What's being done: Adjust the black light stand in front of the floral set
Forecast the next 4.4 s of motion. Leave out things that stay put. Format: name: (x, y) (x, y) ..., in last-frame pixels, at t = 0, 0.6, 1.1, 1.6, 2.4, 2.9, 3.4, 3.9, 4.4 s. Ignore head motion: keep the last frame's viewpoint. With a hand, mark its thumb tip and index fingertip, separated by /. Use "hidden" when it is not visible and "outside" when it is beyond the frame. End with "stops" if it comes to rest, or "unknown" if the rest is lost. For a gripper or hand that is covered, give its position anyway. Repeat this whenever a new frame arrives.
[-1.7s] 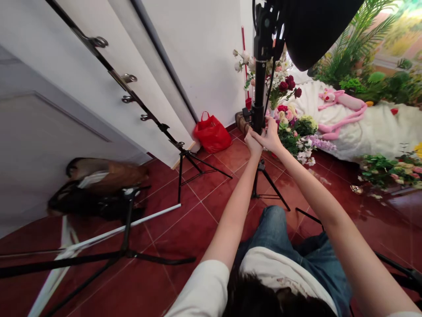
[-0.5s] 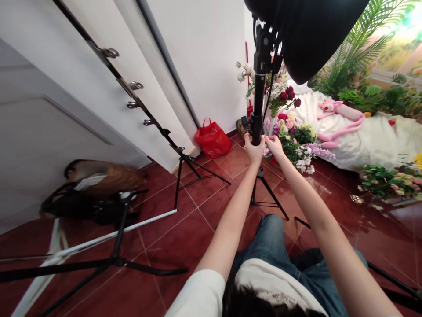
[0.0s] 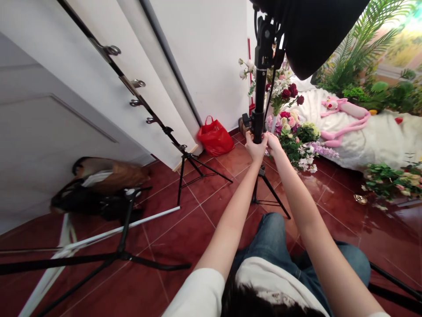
black light stand with softbox: (258, 124) (257, 125) (258, 126) (257, 126) (281, 182) stops
left hand: (265, 133)/(256, 132) (265, 133)/(256, 132) (263, 137)/(257, 137) (264, 137)/(258, 136) (305, 205)/(303, 197) outside outside outside outside

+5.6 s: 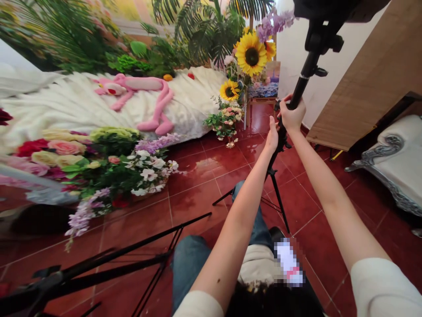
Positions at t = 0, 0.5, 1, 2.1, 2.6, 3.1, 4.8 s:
black light stand with LED lamp head: (284, 125) (282, 130) (285, 122) (285, 123) (284, 122) (285, 122) (244, 192)
right hand: (281, 92)/(281, 94) (280, 97)/(278, 100) (284, 141)/(292, 128) (288, 141)/(290, 150) (284, 145)/(288, 150) (290, 138)/(288, 155) outside

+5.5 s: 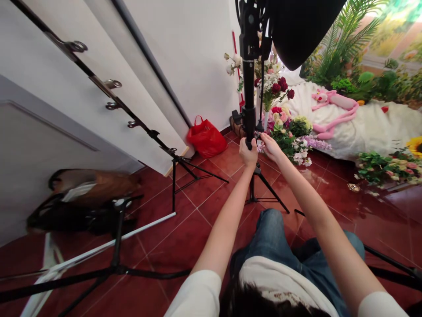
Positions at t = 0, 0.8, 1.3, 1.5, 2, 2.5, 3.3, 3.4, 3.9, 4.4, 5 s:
black light stand with softbox: (249, 123) (250, 125) (247, 123) (246, 124) (242, 101) (240, 114) (248, 118) (248, 116) (249, 119) (248, 118) (253, 120)
left hand: (253, 139)/(252, 143) (253, 139)/(252, 144) (253, 139)/(252, 144) (253, 139)/(251, 140) (256, 140)/(248, 134) stops
right hand: (257, 133)/(259, 136) (258, 125)/(257, 134) (272, 122)/(265, 129) (247, 143)/(252, 137) (238, 109)/(244, 110) (243, 87)/(241, 84) (258, 131)/(254, 129) (260, 127)/(256, 129) (250, 131)/(255, 132) unknown

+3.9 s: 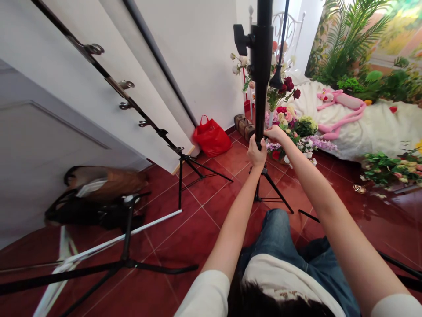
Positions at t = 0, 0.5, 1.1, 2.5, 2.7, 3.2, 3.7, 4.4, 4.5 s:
black light stand with softbox: (260, 119) (260, 118) (260, 119) outside stops
left hand: (261, 139)/(257, 134) (262, 139)/(257, 134) (264, 139)/(255, 136) outside outside outside outside outside outside

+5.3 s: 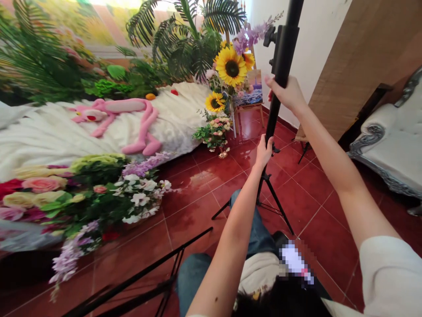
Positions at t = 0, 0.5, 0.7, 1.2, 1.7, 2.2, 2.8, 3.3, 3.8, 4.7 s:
black light stand with LED lamp head: (273, 117) (274, 117) (273, 118) (273, 118) (272, 119) (273, 120) (272, 126) (268, 149) (268, 149) hidden
left hand: (272, 138)/(271, 137) (273, 137)/(272, 138) (273, 137)/(272, 139) (273, 138)/(272, 138) (276, 138)/(271, 140) (275, 139)/(271, 140) (261, 188)/(262, 189) (167, 279)/(175, 276) unknown
right hand: (265, 79)/(268, 89) (272, 153)/(278, 155) (276, 143)/(275, 156) (276, 150)/(274, 153) (275, 147)/(276, 156) (276, 144)/(273, 156) (279, 143)/(273, 158) (247, 176)/(246, 187) (55, 288)/(104, 280) outside

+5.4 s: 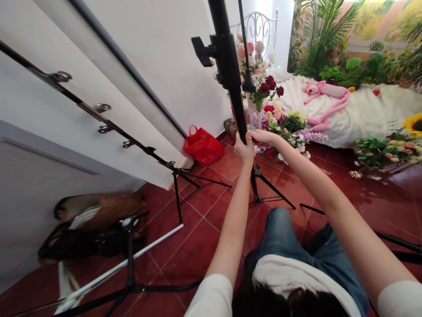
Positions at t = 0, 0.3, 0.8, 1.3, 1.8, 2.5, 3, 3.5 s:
black light stand with softbox: (240, 114) (239, 114) (237, 116) (234, 123) (233, 130) (237, 131) stops
left hand: (247, 131)/(246, 134) (247, 131)/(246, 135) (247, 131)/(247, 135) (254, 131)/(247, 130) (253, 138)/(242, 130) (249, 133)/(242, 132) stops

